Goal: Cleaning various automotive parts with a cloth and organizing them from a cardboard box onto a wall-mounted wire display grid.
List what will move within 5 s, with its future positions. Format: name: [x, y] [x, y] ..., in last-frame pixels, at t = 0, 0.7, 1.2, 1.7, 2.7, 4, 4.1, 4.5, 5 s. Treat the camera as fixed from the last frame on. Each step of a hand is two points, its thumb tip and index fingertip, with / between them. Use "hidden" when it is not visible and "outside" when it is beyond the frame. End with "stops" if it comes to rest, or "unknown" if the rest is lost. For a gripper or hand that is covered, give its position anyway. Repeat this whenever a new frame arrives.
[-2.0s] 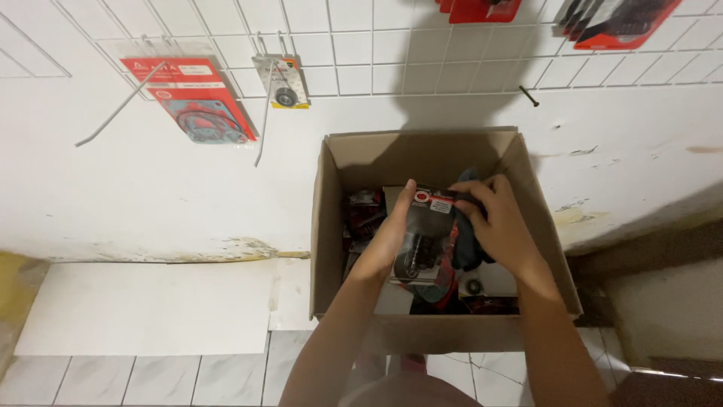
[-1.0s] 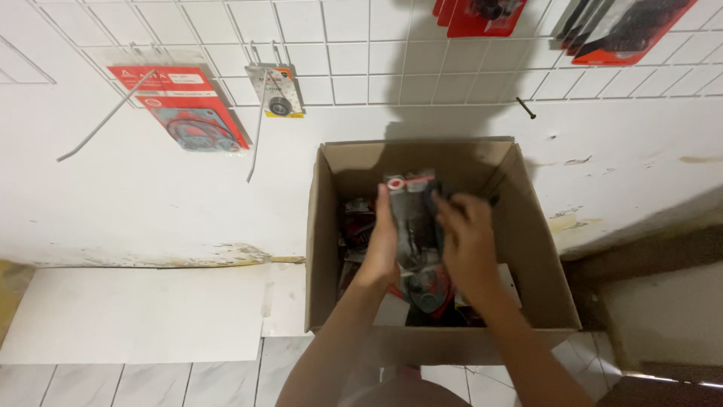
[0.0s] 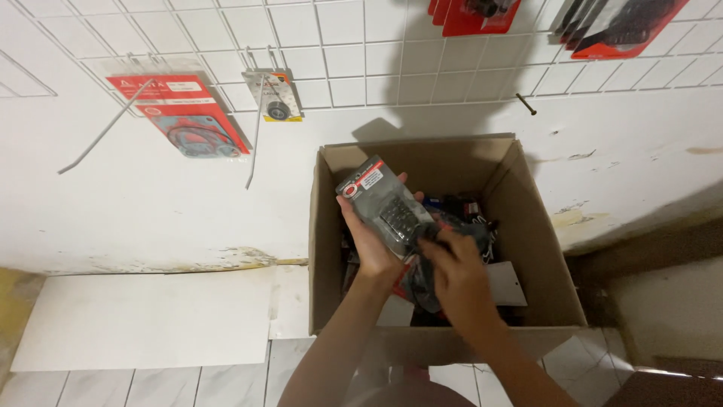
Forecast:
blister-packed auto part with white card back: [387, 208] [375, 209] [393, 209] [392, 213] [394, 214] [427, 232] [420, 233] stops
dark grey cleaning cloth: [427, 266] [405, 271] [403, 230] [401, 231] [402, 233] [440, 186] [417, 205] [406, 221] [416, 203]
left hand: [336, 198]/[402, 176] [323, 210]/[378, 177] [358, 189]/[396, 181] [352, 189]/[401, 183] [351, 193]/[407, 182] [406, 196]/[415, 192] [408, 198]/[411, 189] [399, 194]/[404, 185] [395, 184]/[397, 181]
right hand: [441, 267]/[424, 243] [386, 280]/[412, 237] [394, 235]/[401, 210] [393, 256]/[387, 226] [393, 256]/[386, 228] [445, 190]/[426, 180] [432, 215]/[415, 209] [425, 224]/[402, 215] [436, 211]/[419, 203]

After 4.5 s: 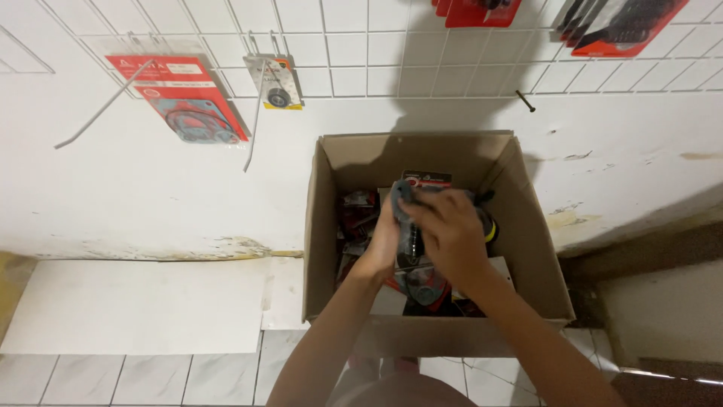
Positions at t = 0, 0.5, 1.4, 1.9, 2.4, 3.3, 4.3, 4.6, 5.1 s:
blister-packed auto part with white card back: [421, 218] [420, 217] [432, 220] [404, 204] [413, 199] [398, 197] [419, 201] [417, 205] [419, 207]
dark grey cleaning cloth: [407, 211] [417, 193] [446, 177] [442, 252] [419, 257] [415, 238] [413, 209] [431, 192] [423, 187]
left hand: [401, 184]/[405, 176] [398, 172]/[399, 171] [423, 177]/[421, 178] [377, 184]/[382, 173] [377, 181]/[418, 180] [366, 173]/[389, 179] [392, 180]/[415, 183] [393, 182]/[393, 185] [399, 186]/[398, 188]
right hand: [425, 215]/[403, 205] [437, 202]/[420, 193] [465, 191]/[441, 172] [431, 237]/[447, 209] [425, 258]/[414, 230] [419, 241]/[409, 221] [407, 199]/[398, 169] [433, 197]/[427, 165] [424, 196]/[413, 164]

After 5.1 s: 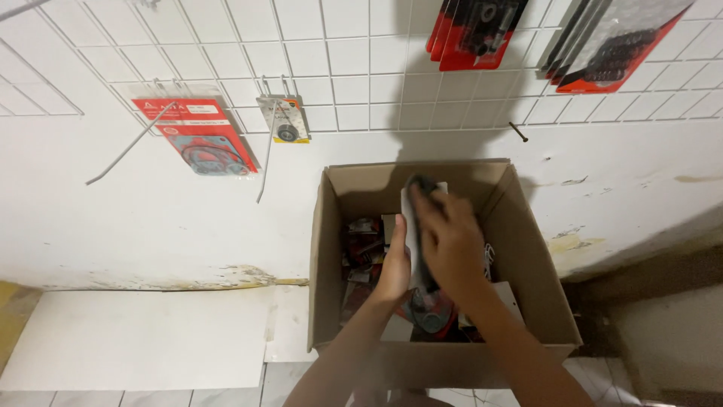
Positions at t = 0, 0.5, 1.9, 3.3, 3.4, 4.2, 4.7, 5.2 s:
blister-packed auto part with white card back: [421, 234] [427, 235] [403, 227] [423, 239] [421, 240] [419, 237] [410, 231] [403, 229]
dark grey cleaning cloth: [425, 215] [428, 213] [425, 265] [439, 214] [437, 213] [420, 229] [413, 278] [426, 276]
left hand: [402, 214]/[401, 216] [404, 220]/[413, 213] [369, 217]/[402, 205] [404, 214]/[416, 215] [406, 213]/[416, 215] [392, 217]/[413, 210] [376, 217]/[403, 208] [369, 217]/[398, 207]
right hand: [425, 224]/[414, 194] [429, 217]/[415, 185] [442, 272]/[421, 242] [449, 219]/[429, 193] [443, 226]/[423, 199] [427, 247]/[399, 218] [413, 296]/[394, 268] [444, 279]/[417, 247]

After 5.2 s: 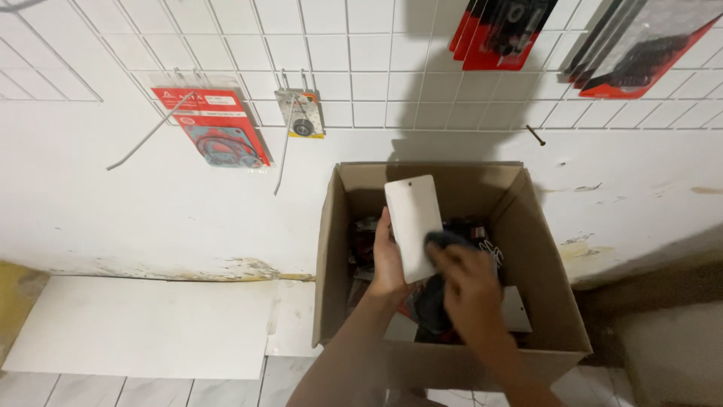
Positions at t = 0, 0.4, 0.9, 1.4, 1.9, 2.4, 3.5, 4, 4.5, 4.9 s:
blister-packed auto part with white card back: [416, 228] [425, 231] [434, 233] [426, 231] [427, 236] [415, 220] [457, 234] [457, 239] [417, 221] [424, 225]
dark grey cleaning cloth: [438, 277] [444, 265] [442, 280] [437, 249] [435, 207] [425, 254] [455, 228] [472, 228] [441, 278] [442, 280]
left hand: [383, 216]/[411, 206] [393, 207]/[421, 211] [404, 214]/[433, 207] [404, 200]/[412, 203] [414, 205]/[414, 206] [384, 210]/[419, 203] [448, 252]/[457, 225] [459, 249]/[448, 209] [424, 219]/[401, 187] [422, 225]/[413, 192]
right hand: [456, 280]/[431, 248] [457, 245]/[438, 216] [460, 270]/[444, 240] [430, 258]/[417, 242] [434, 212]/[422, 190] [413, 266]/[414, 242] [440, 255]/[431, 229] [474, 224]/[463, 204] [450, 261]/[448, 235] [452, 265]/[452, 240]

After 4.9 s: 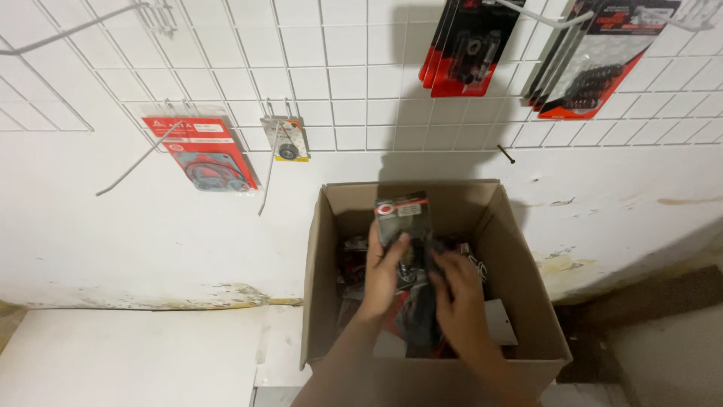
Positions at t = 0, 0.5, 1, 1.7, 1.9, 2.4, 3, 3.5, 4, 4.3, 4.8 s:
blister-packed auto part with white card back: [406, 241] [390, 243] [390, 243] [398, 245] [400, 244] [421, 253] [414, 253] [422, 256] stops
dark grey cleaning cloth: [425, 294] [416, 305] [406, 314] [409, 318] [424, 306] [454, 265] [444, 231] [462, 240] [419, 235] [416, 239] [443, 222]
left hand: [403, 241]/[395, 210] [370, 228]/[405, 222] [352, 233]/[396, 213] [364, 230]/[408, 225] [363, 220]/[417, 218] [408, 219]/[409, 220] [385, 224]/[422, 224] [392, 228]/[427, 226] [402, 233]/[422, 228] [401, 244]/[415, 238] [409, 222]/[409, 233]
right hand: [434, 280]/[433, 255] [423, 294]/[425, 270] [411, 314]/[403, 285] [421, 301]/[403, 284] [442, 267]/[432, 255] [454, 227]/[461, 211] [429, 252]/[451, 212] [454, 221]/[468, 209] [430, 239]/[424, 227] [420, 248]/[419, 235] [438, 225]/[440, 213]

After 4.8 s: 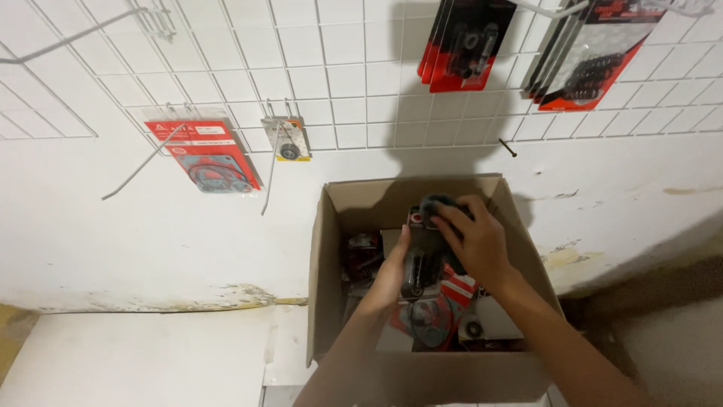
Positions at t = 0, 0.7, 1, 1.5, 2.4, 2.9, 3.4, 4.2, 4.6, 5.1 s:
blister-packed auto part with white card back: [426, 251] [388, 239] [394, 238] [392, 237] [419, 250] [422, 253] [415, 246] [415, 246] [411, 238] [397, 236]
dark grey cleaning cloth: [443, 217] [430, 272] [402, 246] [422, 286] [438, 244] [420, 225] [430, 238] [403, 310] [406, 263] [417, 254]
left hand: [408, 218]/[409, 229] [351, 223]/[396, 203] [370, 231]/[400, 211] [353, 225]/[397, 206] [404, 214]/[402, 219] [405, 213]/[413, 222] [384, 228]/[407, 222] [388, 228]/[415, 215] [427, 271]/[388, 222] [380, 242]/[407, 234]
right hand: [438, 221]/[440, 208] [422, 275]/[428, 268] [400, 267]/[405, 253] [424, 282]/[423, 266] [434, 225]/[437, 224] [422, 231]/[427, 224] [425, 244]/[429, 237] [394, 329]/[396, 287] [400, 286]/[404, 261] [416, 260]/[421, 244]

